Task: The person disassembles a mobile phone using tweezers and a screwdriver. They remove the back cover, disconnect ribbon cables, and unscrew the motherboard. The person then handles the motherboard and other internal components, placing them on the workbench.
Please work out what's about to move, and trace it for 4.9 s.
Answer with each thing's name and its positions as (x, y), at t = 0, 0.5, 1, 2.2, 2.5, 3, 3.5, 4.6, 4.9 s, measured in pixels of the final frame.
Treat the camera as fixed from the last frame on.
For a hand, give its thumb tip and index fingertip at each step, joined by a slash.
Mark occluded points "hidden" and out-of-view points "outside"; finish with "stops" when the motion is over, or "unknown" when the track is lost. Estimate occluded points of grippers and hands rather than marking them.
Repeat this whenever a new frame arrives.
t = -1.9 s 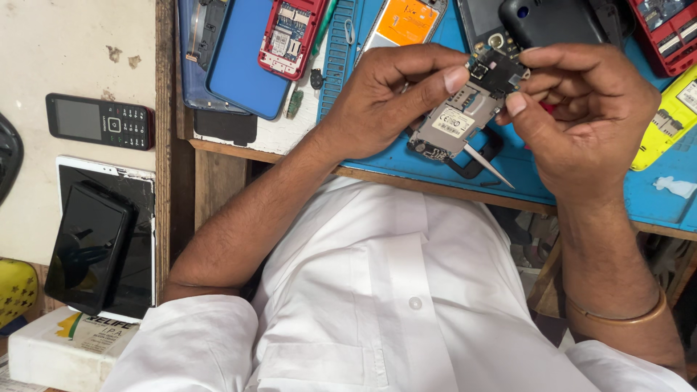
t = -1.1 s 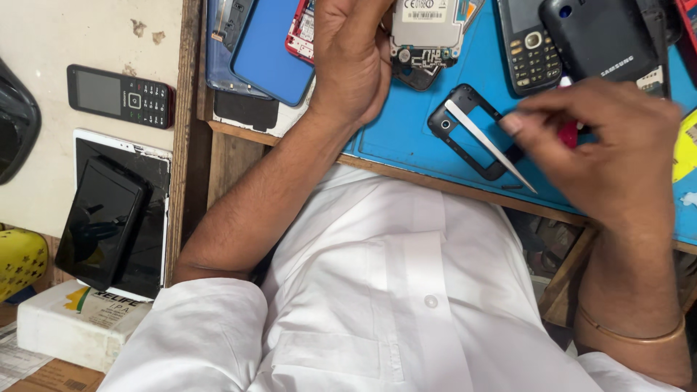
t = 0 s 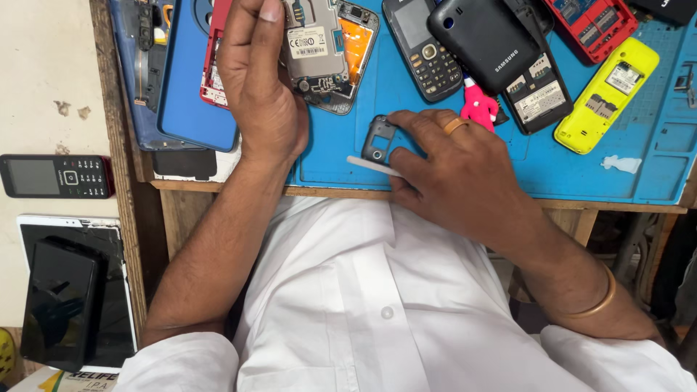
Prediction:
phone motherboard: (316, 46) (312, 55) (319, 63) (323, 54) (322, 52) (330, 54) (391, 125) stops
metal tweezers: (376, 167) (390, 130) (443, 110) stops
black phone mid-frame: (390, 147) (403, 117) (389, 129) stops
yellow and black screwdriver: hidden hidden (485, 61) (534, 53) (556, 69) (479, 104) (512, 90) (498, 91) (496, 94)
black Samsung back cover: (484, 36) (484, 36) (526, 26) (557, 11) stops
black phone with open back: (536, 89) (536, 89) (518, 96) (534, 70) stops
left hand: (269, 12)/(292, 16) (273, 23)/(296, 28) (280, 32)/(299, 35) (288, 30)/(307, 32) (304, 47)/(307, 23) (321, 48)/(311, 20) (395, 158)/(385, 70) (389, 165)/(394, 79) (389, 166)/(394, 79)
right hand: (396, 172)/(405, 158) (416, 137)/(436, 124) (531, 63)/(550, 30) (539, 95)/(559, 72) (559, 103)/(570, 87) (480, 115)/(491, 99) (519, 108)/(526, 89) (498, 107)/(503, 97) (490, 109)/(519, 75)

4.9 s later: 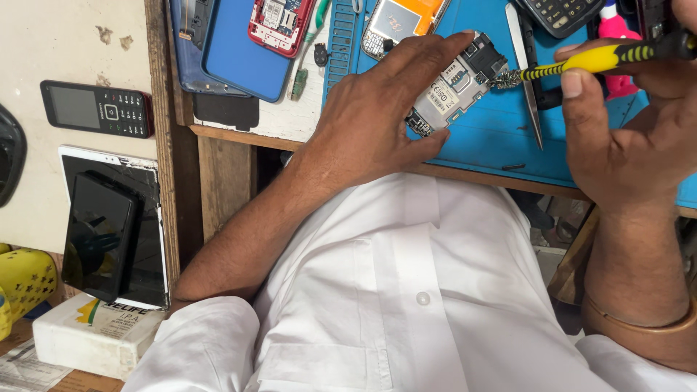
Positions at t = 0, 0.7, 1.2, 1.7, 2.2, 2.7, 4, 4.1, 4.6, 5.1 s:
phone motherboard: (457, 86) (457, 87) (456, 84) (458, 97) (456, 84) (455, 48) (484, 55) (482, 64) (469, 78) (463, 76)
yellow and black screwdriver: (594, 60) (584, 71) (625, 42) (644, 15) (637, 12) (526, 38) outside outside (544, 12) outside
left hand: (439, 136)/(467, 30) (440, 138)/(468, 26) (443, 137)/(477, 17) (440, 143)/(490, 32) (441, 132)/(468, 31) (458, 109)/outside (456, 75)/outside (458, 81)/outside (460, 71)/(473, 54) (461, 68)/(471, 49)
right hand: (578, 78)/(635, 35) (555, 86)/(667, 23) (587, 61)/outside (594, 47)/outside (595, 46)/outside (500, 87)/(500, 71) (535, 33)/(527, 33) (530, 37)/(522, 37) (514, 57)/(511, 62) (498, 72)/outside

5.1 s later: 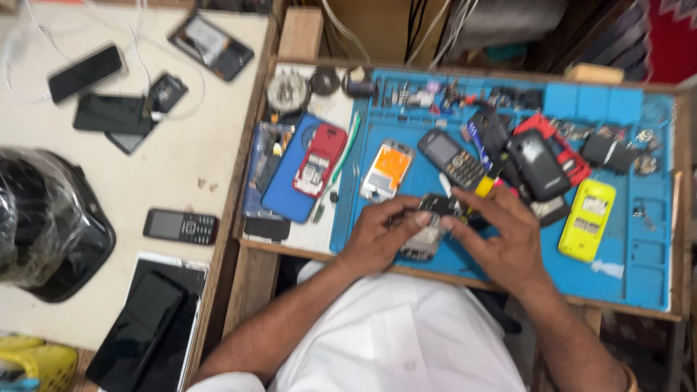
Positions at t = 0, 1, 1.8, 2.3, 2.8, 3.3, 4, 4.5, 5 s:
phone motherboard: (427, 226) (420, 222) (398, 193) (402, 194) (431, 181) (424, 184) (427, 197) (418, 206) (412, 213)
yellow and black screwdriver: (484, 188) (482, 190) (486, 200) (457, 220) (474, 188) (476, 192) (469, 196) (465, 202) (462, 211)
left hand: (425, 222)/(431, 213) (411, 201)/(435, 201) (375, 177)/(405, 171) (384, 184)/(400, 161) (397, 194)/(393, 156) (390, 193)/(389, 157) (398, 198)/(400, 166) (389, 193)/(399, 178) (388, 193)/(392, 189)
right hand: (446, 225)/(459, 191) (443, 219)/(456, 195) (456, 224)/(458, 211) (421, 243)/(429, 221) (455, 213)/(461, 219) (452, 216)/(462, 213) (455, 213)/(460, 219) (444, 222)/(451, 221) (434, 232)/(445, 228)

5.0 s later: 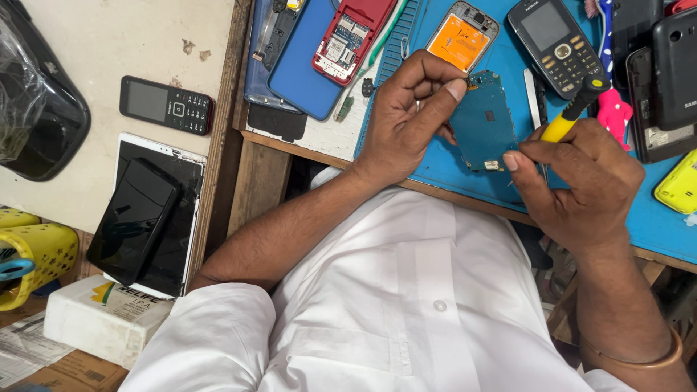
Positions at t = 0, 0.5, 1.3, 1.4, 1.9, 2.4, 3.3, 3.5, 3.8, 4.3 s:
phone motherboard: (482, 122) (499, 110) (461, 96) (462, 96) (452, 81) (457, 80) (459, 85) (459, 82) (455, 83) (458, 89)
yellow and black screwdriver: (558, 128) (559, 149) (585, 131) (587, 130) (605, 118) (606, 109) (616, 108) (618, 116) (557, 126) (571, 139)
left hand: (457, 89)/(462, 84) (480, 113)/(478, 55) (440, 67)/(480, 44) (442, 68)/(482, 45) (421, 53)/(465, 45) (421, 52)/(471, 36) (431, 60)/(474, 35) (428, 59)/(475, 48) (423, 57)/(471, 43) (421, 56)/(478, 36)
right hand: (506, 152)/(523, 148) (498, 159)/(524, 152) (518, 156)/(538, 140) (516, 158)/(534, 140) (543, 146)/(558, 118) (565, 139)/(630, 90) (588, 120)/(581, 115) (578, 126)/(583, 116) (539, 134)/(603, 117) (548, 147)/(633, 120)

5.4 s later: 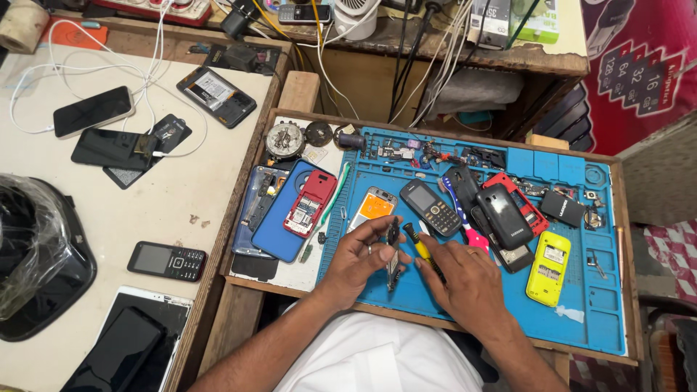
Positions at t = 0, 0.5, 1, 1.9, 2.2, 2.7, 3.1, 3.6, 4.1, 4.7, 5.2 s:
phone motherboard: (393, 253) (391, 250) (396, 248) (424, 234) (421, 233) (423, 232) (424, 234) (423, 234) (413, 246) (410, 251) (405, 242)
left hand: (389, 250)/(399, 220) (385, 239)/(392, 218) (388, 240)/(391, 217) (398, 239)/(402, 217) (396, 231)/(401, 211) (396, 233)/(402, 215) (398, 236)/(406, 218) (397, 234)/(405, 217) (396, 236)/(399, 223) (392, 238)/(392, 237) (391, 233)/(398, 223)
right hand: (420, 262)/(422, 234) (422, 262)/(427, 232) (403, 297)/(411, 254) (445, 253)/(430, 236) (440, 257)/(430, 237) (440, 261)/(434, 239) (442, 255)/(433, 238) (442, 258)/(431, 240) (435, 265)/(430, 248) (432, 268)/(429, 251) (408, 279)/(407, 258)

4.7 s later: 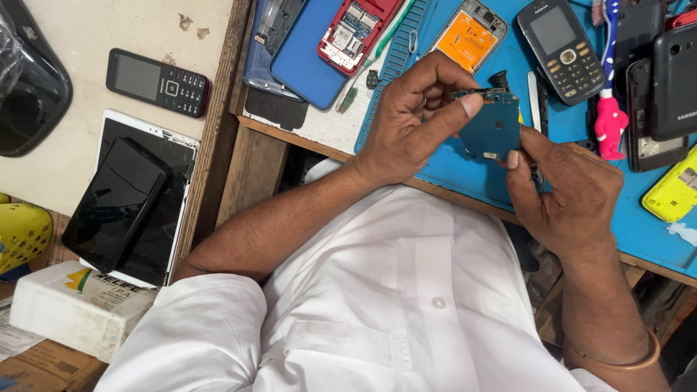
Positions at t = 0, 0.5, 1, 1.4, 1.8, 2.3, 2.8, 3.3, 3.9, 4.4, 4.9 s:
phone motherboard: (489, 127) (490, 114) (490, 128) (488, 133) (498, 138) (494, 135) (496, 133) (497, 135) (497, 134) (490, 135) (491, 136)
left hand: (472, 105)/(469, 102) (474, 96)/(489, 80) (471, 97)/(492, 90) (473, 96)/(496, 91) (475, 99)/(501, 97) (470, 86)/(499, 91) (472, 89)/(502, 94) (472, 91)/(505, 96) (471, 85)/(501, 97) (485, 106)/(504, 92) (484, 106)/(500, 103)
right hand: (511, 153)/(517, 128) (472, 166)/(485, 139) (488, 153)/(530, 117) (512, 151)/(519, 129) (523, 155)/(526, 135) (519, 153)/(524, 134) (518, 152)/(519, 133) (520, 151)/(524, 131) (519, 152)/(526, 123) (515, 154)/(524, 129) (511, 155)/(523, 134)

